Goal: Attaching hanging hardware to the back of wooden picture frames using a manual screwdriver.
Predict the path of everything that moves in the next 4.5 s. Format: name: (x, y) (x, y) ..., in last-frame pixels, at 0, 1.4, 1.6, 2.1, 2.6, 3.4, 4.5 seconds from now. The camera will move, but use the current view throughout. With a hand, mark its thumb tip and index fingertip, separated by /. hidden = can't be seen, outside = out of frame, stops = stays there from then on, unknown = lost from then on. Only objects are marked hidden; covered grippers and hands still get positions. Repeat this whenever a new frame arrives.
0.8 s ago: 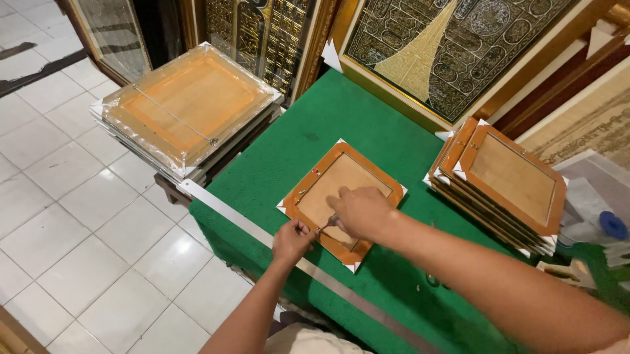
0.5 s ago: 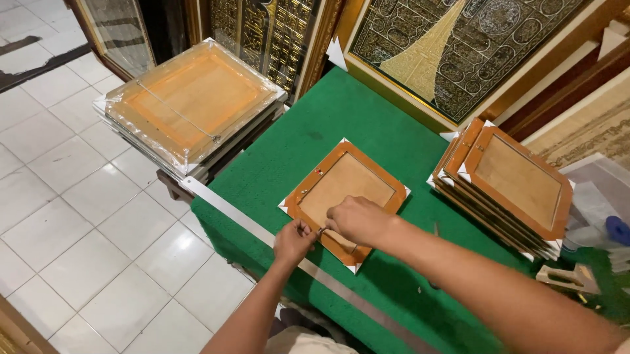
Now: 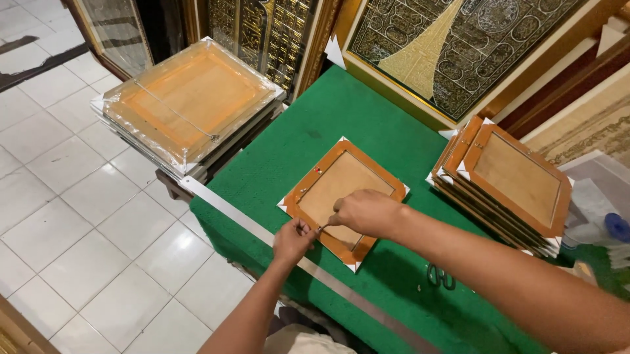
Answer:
screwdriver with red-collared handle: (330, 223) (326, 220) (328, 219) (327, 220) (326, 221) (328, 221) (378, 232)
right hand: (349, 215)/(343, 223) (327, 214)/(335, 221) (329, 207)/(339, 221) (330, 212)/(335, 221) (337, 219)/(342, 223) (332, 213)/(337, 222) (395, 238)/(385, 233)

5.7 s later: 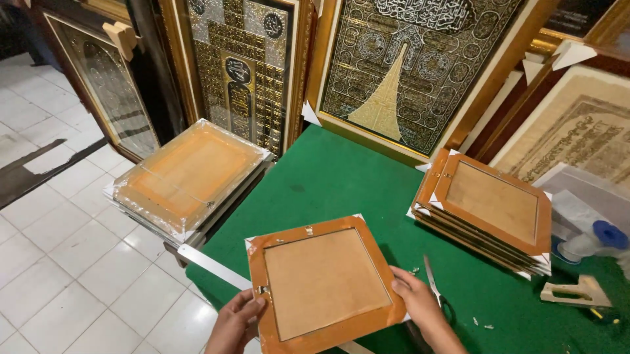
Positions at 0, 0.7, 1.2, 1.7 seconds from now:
small orange wooden picture frame: (325, 283) (459, 289) (491, 221) (484, 204)
left hand: (265, 298)/(264, 293) (404, 243)/(409, 239) (441, 195)/(428, 182) (448, 190)/(433, 168)
right hand: (396, 281)/(389, 267) outside (560, 269)/(567, 267) (537, 231)/(553, 232)

